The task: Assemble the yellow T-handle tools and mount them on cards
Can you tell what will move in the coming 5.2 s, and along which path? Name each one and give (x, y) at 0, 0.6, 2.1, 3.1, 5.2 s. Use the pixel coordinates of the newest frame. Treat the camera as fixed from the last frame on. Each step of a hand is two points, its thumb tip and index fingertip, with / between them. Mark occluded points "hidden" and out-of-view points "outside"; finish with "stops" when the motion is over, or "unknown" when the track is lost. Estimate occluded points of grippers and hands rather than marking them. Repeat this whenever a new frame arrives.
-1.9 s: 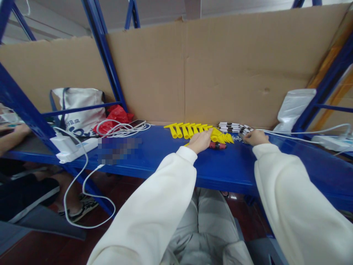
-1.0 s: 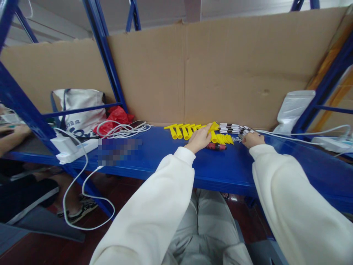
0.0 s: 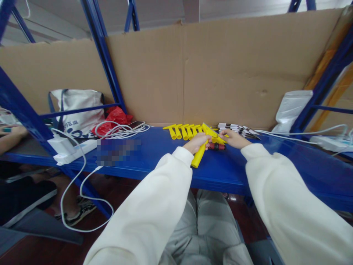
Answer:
red and black screwdriver: (213, 146) (213, 146) (213, 146) (214, 145) (237, 123)
right hand: (219, 136)/(219, 138) (216, 136)/(217, 137) (216, 135)/(217, 130) (217, 150)/(220, 149) (251, 113)/(256, 118)

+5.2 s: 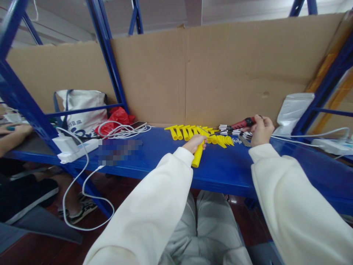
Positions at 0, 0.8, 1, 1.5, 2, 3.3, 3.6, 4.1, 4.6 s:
red and black screwdriver: (239, 125) (234, 123) (235, 124) (234, 123) (234, 127) (232, 126) stops
right hand: (253, 116)/(258, 120) (247, 111)/(248, 117) (248, 110)/(253, 120) (246, 113)/(248, 120) (247, 113)/(246, 120) (244, 114)/(249, 123) stops

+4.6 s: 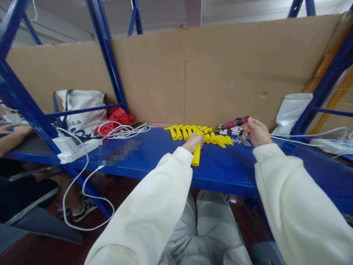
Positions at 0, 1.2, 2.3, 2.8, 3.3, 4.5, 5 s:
yellow plastic T-handle: (197, 148) (198, 148) (198, 147) (198, 147) (199, 148) (214, 138) (214, 139)
red and black screwdriver: (232, 124) (233, 130) (227, 136) (217, 146) stops
left hand: (203, 138)/(203, 135) (203, 139)/(203, 136) (203, 137)/(202, 135) (203, 136)/(204, 134) (206, 140)/(207, 134) (207, 142)/(216, 138) (207, 142)/(216, 138)
right hand: (243, 114)/(247, 122) (242, 118)/(250, 126) (235, 128)/(237, 132) (217, 148)/(228, 150) (242, 138)/(240, 139) (239, 143)/(233, 142) (237, 144)/(234, 146)

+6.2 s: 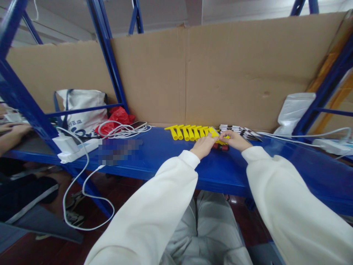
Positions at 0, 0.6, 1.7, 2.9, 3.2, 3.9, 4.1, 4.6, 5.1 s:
yellow plastic T-handle: (213, 134) (212, 133) (202, 142) (206, 147) (206, 147) (206, 147) stops
left hand: (210, 141)/(216, 139) (207, 139)/(215, 136) (206, 141)/(204, 122) (213, 146)/(210, 130) (214, 147)/(211, 130) (212, 147)/(214, 132) (213, 147)/(215, 131) (215, 149)/(218, 130) (216, 150)/(218, 130)
right hand: (219, 138)/(220, 140) (217, 136)/(220, 139) (242, 141)/(240, 142) (238, 144)/(234, 144) (236, 143)/(234, 146) (236, 141)/(232, 141) (228, 135)/(231, 132) (218, 132)/(224, 131) (218, 132)/(223, 132)

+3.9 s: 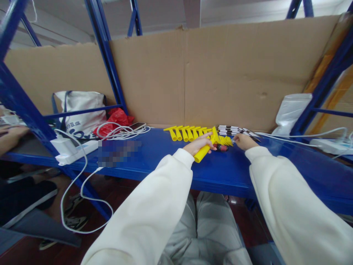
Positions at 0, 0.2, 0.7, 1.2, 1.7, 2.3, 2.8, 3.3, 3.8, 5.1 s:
yellow plastic T-handle: (206, 148) (207, 149) (208, 148) (209, 148) (209, 147) (201, 141) (200, 142) (202, 146) stops
red and black screwdriver: (220, 147) (220, 147) (220, 147) (220, 147) (220, 147) (216, 146) (224, 132) (242, 124) (242, 123) (237, 121)
left hand: (212, 147)/(214, 133) (213, 148)/(215, 132) (215, 150)/(217, 131) (216, 150)/(218, 131) (215, 146)/(218, 127) (208, 136)/(201, 123) (207, 136)/(199, 126) (211, 142)/(208, 131) stops
right hand: (236, 142)/(232, 141) (227, 135)/(230, 132) (218, 133)/(224, 132) (218, 133)/(223, 132) (219, 131)/(222, 130) (219, 151)/(224, 150) (229, 122)/(233, 127) (259, 115)/(260, 119) (260, 117)/(259, 120) (254, 111)/(253, 115)

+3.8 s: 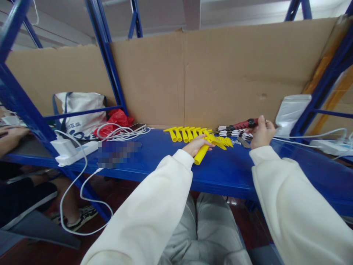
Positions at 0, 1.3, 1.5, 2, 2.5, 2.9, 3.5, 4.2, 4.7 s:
yellow plastic T-handle: (204, 149) (202, 148) (203, 149) (198, 141) (196, 139) stops
red and black screwdriver: (243, 124) (239, 122) (239, 123) (231, 121) (227, 126) stops
left hand: (212, 146)/(209, 135) (211, 145)/(208, 133) (211, 145)/(207, 133) (204, 138)/(201, 124) (201, 138)/(197, 124) (200, 138)/(198, 123) stops
right hand: (261, 118)/(260, 121) (254, 112)/(254, 116) (254, 110)/(259, 120) (247, 112)/(246, 119) (238, 118)/(243, 125) (241, 116)/(243, 122) (243, 115)/(241, 120) (244, 115)/(241, 121) (242, 115)/(242, 125)

